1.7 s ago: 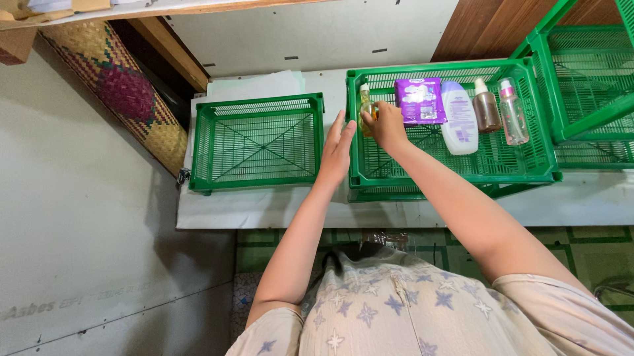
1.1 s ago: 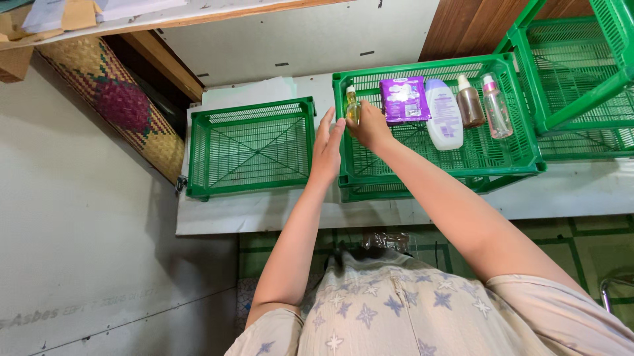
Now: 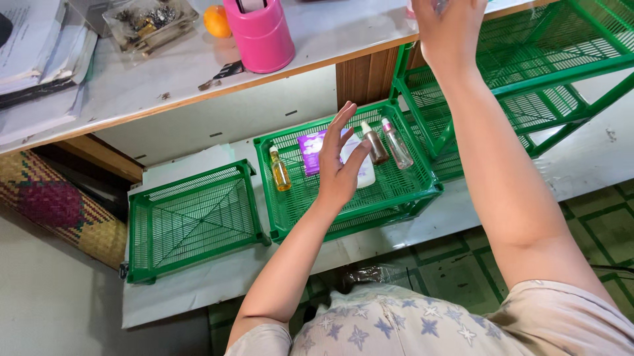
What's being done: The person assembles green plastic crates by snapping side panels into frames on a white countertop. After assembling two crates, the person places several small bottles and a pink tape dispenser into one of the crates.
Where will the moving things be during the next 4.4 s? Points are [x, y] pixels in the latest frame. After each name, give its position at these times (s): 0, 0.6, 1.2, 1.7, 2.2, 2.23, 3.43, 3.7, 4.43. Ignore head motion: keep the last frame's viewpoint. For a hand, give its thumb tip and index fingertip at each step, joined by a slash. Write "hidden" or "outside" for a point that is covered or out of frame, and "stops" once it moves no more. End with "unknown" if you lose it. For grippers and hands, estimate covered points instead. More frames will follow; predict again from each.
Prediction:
pink spray bottle with gold collar: [418, 9] [399, 32] [289, 157] [287, 159] [285, 162] stops
left hand: [367, 145]/[351, 106] [351, 154]/[336, 123] [270, 185]/[252, 168] [261, 202]/[243, 182] [265, 200]/[249, 181] [266, 200]/[249, 180] [436, 38]/outside outside [437, 7]/[406, 20]
right hand: outside/[427, 5] [398, 33]/outside [291, 174]/[299, 145] [289, 173]/[300, 166] [285, 176]/[295, 168] [285, 176]/[296, 167] [460, 20]/outside outside unknown

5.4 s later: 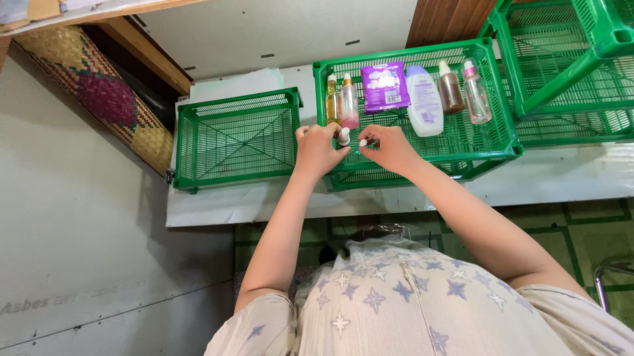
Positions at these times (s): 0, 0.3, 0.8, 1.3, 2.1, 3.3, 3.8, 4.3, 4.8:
small dark bottle with white spray cap: [343, 138] [336, 138] [336, 137] hidden hidden [332, 129] stops
tiny teal bottle with white cap: [367, 143] [356, 149] [353, 152] hidden hidden [355, 142] stops
pink tape dispenser: hidden hidden hidden hidden outside outside [252, 119] [251, 131] [271, 112]
left hand: [348, 149]/[339, 137] [341, 145]/[333, 130] [349, 143]/[327, 115] [397, 114]/[382, 82] outside [393, 39]/[306, 33] [279, 142]/[230, 150] [267, 144]/[231, 140] [284, 123]/[259, 117]
right hand: [362, 150]/[362, 141] [354, 153]/[351, 143] [351, 156]/[350, 145] [397, 120]/[397, 105] [493, 89]/[493, 78] [427, 118]/[420, 106] [300, 160]/[288, 143] [280, 173]/[276, 142] [286, 162]/[293, 131]

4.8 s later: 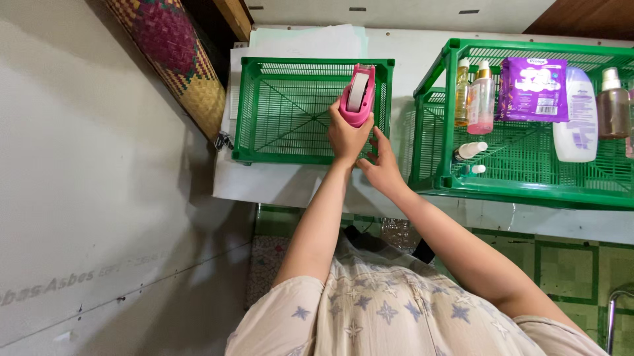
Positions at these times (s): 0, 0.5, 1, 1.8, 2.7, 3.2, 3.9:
pink tape dispenser: [358, 96] [358, 95] [358, 101] [398, 120] stops
left hand: [371, 114]/[341, 99] [373, 113]/[345, 102] [371, 125]/[346, 113] outside outside outside outside
right hand: [359, 161]/[376, 126] [364, 158]/[380, 124] [373, 161]/[384, 120] outside outside outside outside

